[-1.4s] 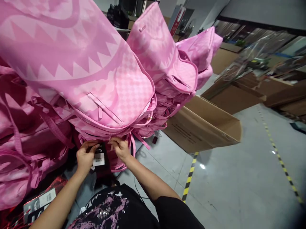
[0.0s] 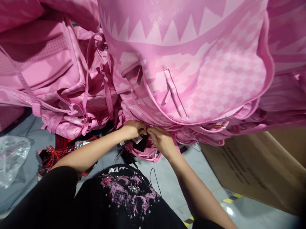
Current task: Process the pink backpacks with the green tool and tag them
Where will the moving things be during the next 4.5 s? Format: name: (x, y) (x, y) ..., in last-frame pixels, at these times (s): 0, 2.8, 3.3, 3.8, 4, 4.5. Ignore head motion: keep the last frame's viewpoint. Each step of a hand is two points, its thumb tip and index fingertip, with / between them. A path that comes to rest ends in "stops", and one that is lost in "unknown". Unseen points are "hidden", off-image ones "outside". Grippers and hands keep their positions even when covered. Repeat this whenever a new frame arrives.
black hang tag with white barcode label: (139, 140) (148, 142) (145, 143) (144, 144) (141, 141) (138, 137)
left hand: (145, 132)/(146, 132) (144, 138)/(147, 136) (141, 139)/(143, 138) (142, 137)/(146, 136) (141, 134)/(145, 132) (137, 134)/(137, 127)
right hand: (150, 131)/(146, 132) (149, 134)/(152, 131) unknown

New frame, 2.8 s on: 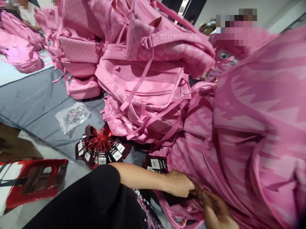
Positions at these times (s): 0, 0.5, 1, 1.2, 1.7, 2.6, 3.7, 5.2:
black hang tag with white barcode label: (184, 197) (179, 195) (179, 195) (177, 189) (178, 182) (182, 193) stops
left hand: (190, 192)/(192, 192) (185, 189)/(186, 190) (189, 189)/(193, 192) (189, 185)/(192, 185) (185, 180)/(188, 174) (102, 134)/(100, 133) (108, 140)/(109, 128) (117, 153)/(120, 147)

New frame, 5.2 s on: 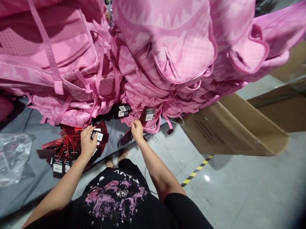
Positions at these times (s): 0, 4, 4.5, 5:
black hang tag with white barcode label: (98, 136) hidden hidden (187, 131)
shiny dark red card: (127, 137) (243, 128) hidden hidden
bunch of hang tags with red strings: (73, 148) hidden (87, 145) (87, 145)
right hand: (130, 124)/(128, 125) (248, 128)/(245, 129) unknown

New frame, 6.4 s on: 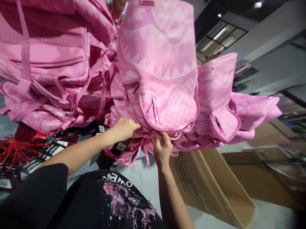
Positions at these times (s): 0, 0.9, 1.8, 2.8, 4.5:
black hang tag with white barcode label: hidden (139, 143) (150, 136) hidden (144, 145)
left hand: (133, 127)/(139, 127) (145, 134)/(152, 133) (153, 141)/(154, 142) (153, 137)/(153, 137) unknown
right hand: (156, 135)/(156, 132) (159, 137)/(155, 133) (162, 138)/(157, 140) (157, 139)/(155, 139) (160, 139)/(157, 140)

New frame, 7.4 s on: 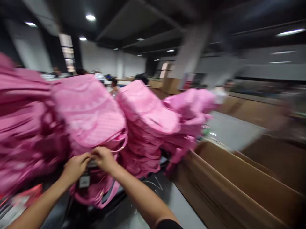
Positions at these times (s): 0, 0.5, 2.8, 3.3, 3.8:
black hang tag with white barcode label: (92, 164) (102, 159) (97, 162) stops
left hand: (89, 158)/(93, 160) (92, 157)/(93, 155) (54, 200)/(63, 194) (115, 186)/(118, 185) unknown

